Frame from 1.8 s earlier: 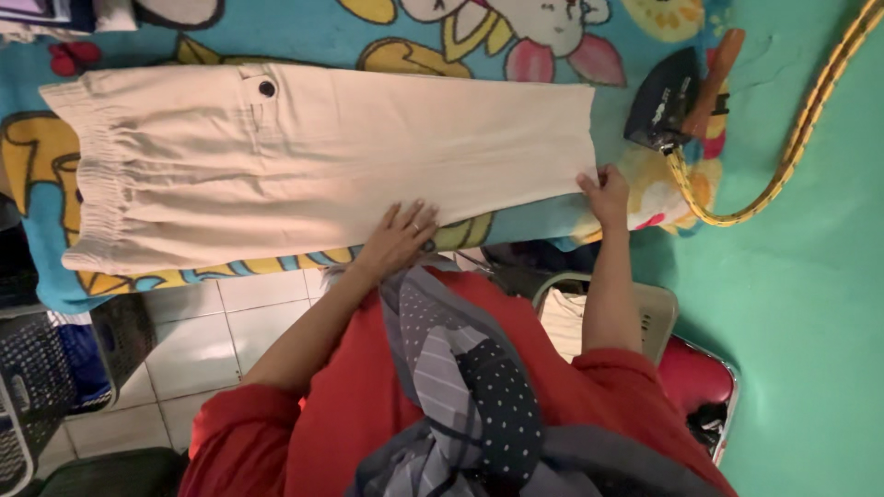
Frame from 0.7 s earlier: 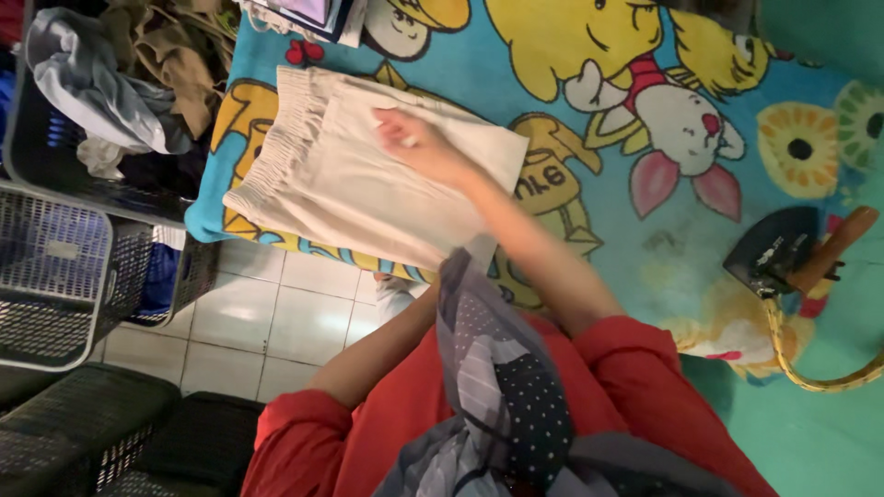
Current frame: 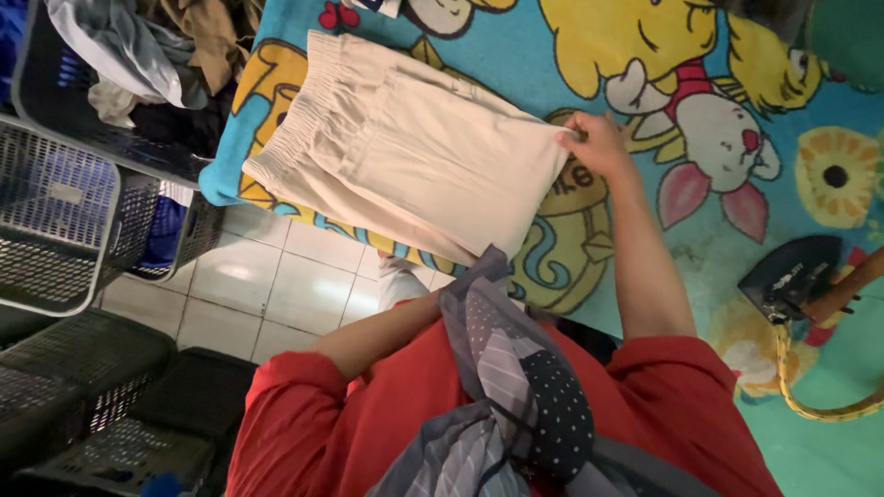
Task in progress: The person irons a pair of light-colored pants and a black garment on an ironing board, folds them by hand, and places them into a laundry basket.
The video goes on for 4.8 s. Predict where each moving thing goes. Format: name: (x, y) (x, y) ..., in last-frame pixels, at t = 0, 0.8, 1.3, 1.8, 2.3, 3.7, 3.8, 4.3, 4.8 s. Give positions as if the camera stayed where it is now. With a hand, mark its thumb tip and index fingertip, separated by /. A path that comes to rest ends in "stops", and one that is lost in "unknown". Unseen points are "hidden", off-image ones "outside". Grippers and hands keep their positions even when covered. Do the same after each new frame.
cream pants: (407, 155) (412, 162) (405, 156) (415, 147) (343, 100) (534, 129) (586, 113) (553, 163) (543, 155)
left hand: (501, 284)/(502, 272) (499, 287)/(498, 284) (474, 157)/(475, 110) (445, 238)/(443, 181) (399, 239)/(396, 213) (498, 40)/(516, 5) (513, 46)/outside (448, 203)/(455, 183) (455, 189)/(441, 184)
right hand: (555, 138)/(568, 136) (559, 161)/(578, 136) (523, 219)/(560, 206) (541, 184)/(535, 179) (304, 71)/(333, 31) (615, 192)/(629, 186) (666, 194)/(681, 184) (601, 257)/(605, 237) (591, 234)/(596, 235)

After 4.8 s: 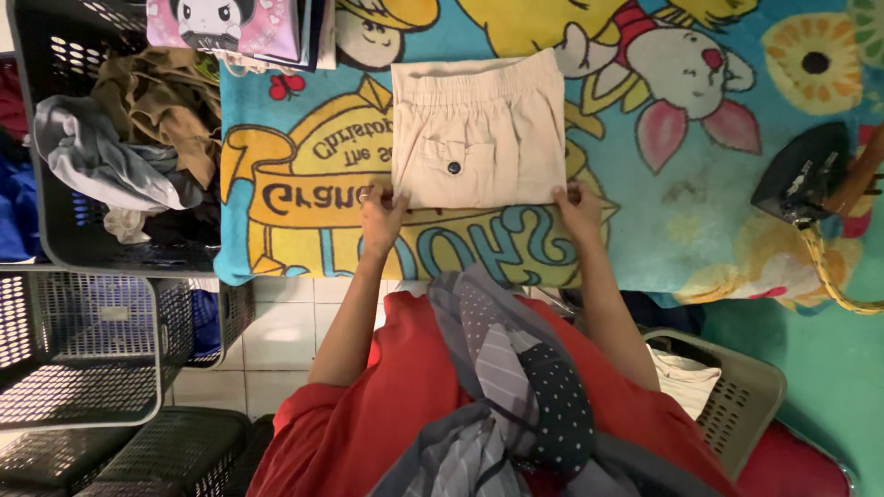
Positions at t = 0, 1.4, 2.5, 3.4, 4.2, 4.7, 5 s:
cream pants: (478, 135) (489, 112) (504, 135) (496, 159) (455, 195) (470, 186) (468, 175)
black iron with wooden handle: (815, 175) (815, 175) (815, 175) (775, 177) (584, 245) (585, 234) (571, 174)
left hand: (405, 197)/(392, 197) (405, 65)/(399, 55) (458, 207)/(431, 189) (516, 88)/(515, 61) (486, 85)/(483, 67) (492, 103)/(485, 87) (506, 83)/(507, 60)
right hand: (557, 191)/(565, 191) (553, 59)/(569, 46) (588, 167)/(596, 167) (805, 179)/(818, 179) (594, 246)/(608, 236) (588, 241)/(606, 229) (572, 175)/(569, 182)

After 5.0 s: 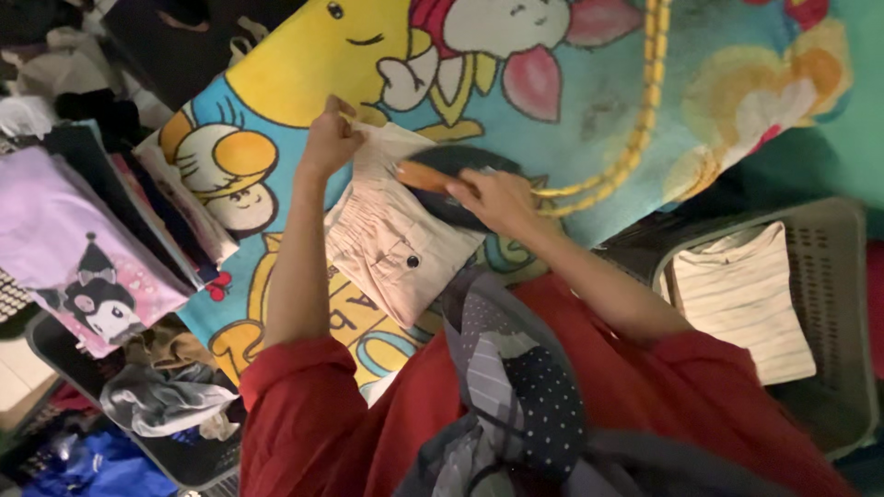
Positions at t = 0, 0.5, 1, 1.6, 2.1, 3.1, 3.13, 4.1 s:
cream pants: (394, 228) (416, 206) (402, 197) (403, 190) (392, 179) (417, 184) (417, 184) (399, 185)
black iron with wooden handle: (456, 182) (546, 151) (439, 252) (437, 254) (381, 234) (591, 129) (598, 117) (602, 93)
left hand: (360, 135)/(347, 115) (361, 186)/(347, 182) (347, 167)/(336, 167) (329, 214)/(318, 211) (294, 212)/(290, 213) (356, 148)/(344, 144) (357, 147)/(345, 143) (464, 244)/(462, 210)
right hand: (453, 188)/(464, 184) (562, 137)/(570, 152) (448, 268)/(465, 257) (443, 252)/(468, 246) (378, 243)/(406, 239) (612, 111)/(622, 129) (621, 101)/(630, 117) (500, 141)/(512, 152)

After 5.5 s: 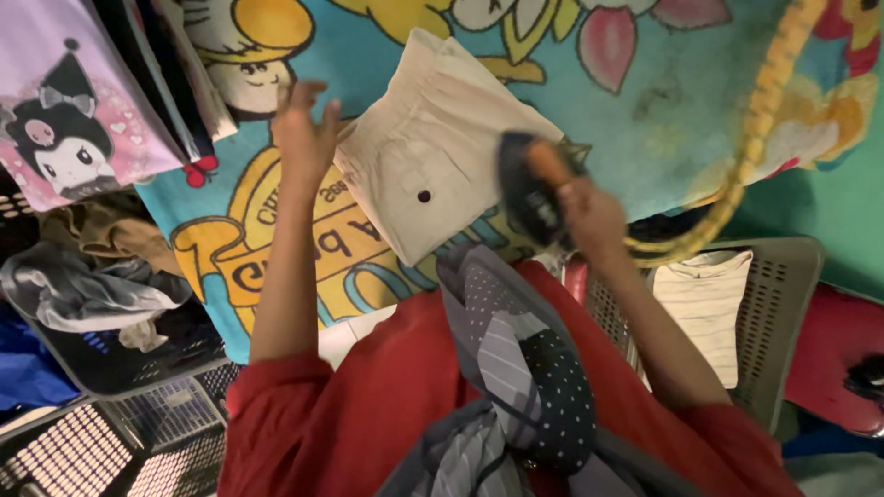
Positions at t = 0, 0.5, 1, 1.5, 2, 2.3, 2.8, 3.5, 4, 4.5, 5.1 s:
cream pants: (435, 149) (446, 163) (447, 183) (478, 211) (764, 368) (751, 403) (769, 374) (758, 453) hidden hidden hidden
black iron with wooden handle: (539, 186) (698, 84) (666, 108) stops
light blue-gray garment: (90, 293) (90, 293) (90, 293) (90, 293) (90, 293) (90, 293) (90, 293) (90, 293) (90, 293) (35, 298) (96, 240)
left hand: (332, 105)/(318, 90) (406, 254)/(389, 256) (423, 258)/(407, 248) (422, 257)/(410, 238) (712, 311)/(718, 293) (747, 340)/(751, 321) (731, 323)/(734, 307) (584, 378)/(581, 368) (232, 339)/(228, 342) (59, 250)/(36, 276) (163, 244)/(157, 257)
right hand: (563, 186)/(567, 190) (746, 55)/(794, 61) (442, 121)/(473, 86) (535, 190)/(558, 166) (820, 434)/(859, 444) (804, 461)/(818, 476) (741, 431)/(746, 444) (675, 340)/(679, 337) (264, 298)/(265, 292) (192, 187)/(209, 187) (184, 176)/(210, 179)

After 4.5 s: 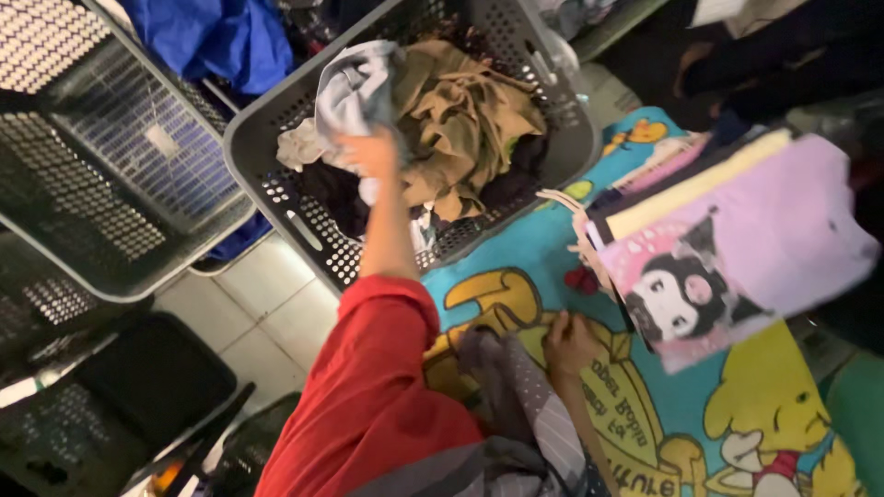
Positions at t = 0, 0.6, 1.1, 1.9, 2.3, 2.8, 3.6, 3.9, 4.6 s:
black shorts: (334, 191) (334, 191) (357, 199) outside outside outside outside outside outside
light blue-gray garment: (355, 99) (411, 116) (464, 188) stops
left hand: (416, 112)/(382, 93) (409, 170)/(385, 157) (341, 198)/(348, 200) outside (646, 492)/(653, 470) outside outside outside outside
right hand: (563, 312)/(566, 328) (576, 307)/(575, 329) (597, 312)/(600, 322) outside outside outside outside outside outside

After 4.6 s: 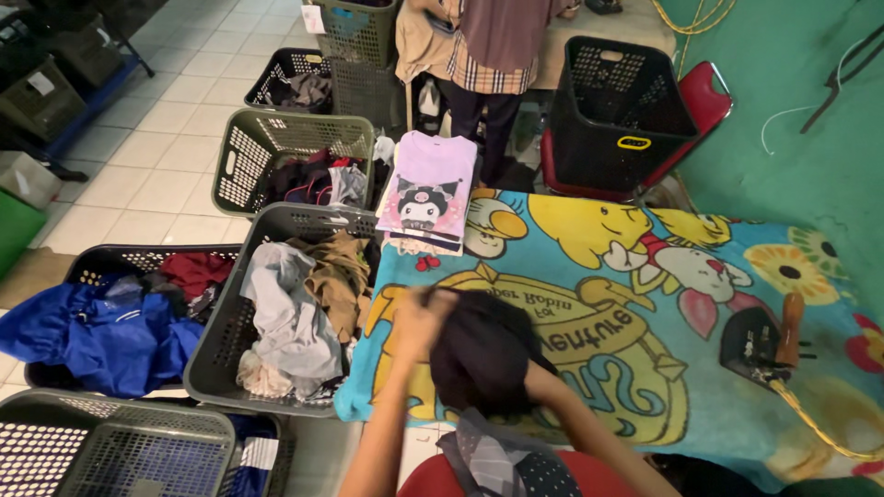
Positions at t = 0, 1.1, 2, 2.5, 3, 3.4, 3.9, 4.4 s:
black iron with wooden handle: (762, 342) (762, 342) (762, 342) (762, 342) (762, 342) (742, 294) (555, 287) (576, 298)
black shorts: (483, 352) (526, 344) (556, 344) (665, 184) (552, 292) (554, 305) (560, 283) (551, 276)
left hand: (453, 310)/(436, 309) (495, 307)/(488, 297) (401, 281)/(413, 274) (517, 162)/(509, 140) (494, 326)/(472, 306) (477, 322)/(460, 306) (473, 307)/(463, 296) (469, 278)/(465, 276)
right hand: (492, 367)/(468, 348) (541, 348)/(533, 330) (727, 375)/(704, 353) (802, 223)/(816, 214) (699, 369)/(705, 350) (758, 311)/(741, 326) (536, 310)/(544, 318) (579, 315)/(584, 328)

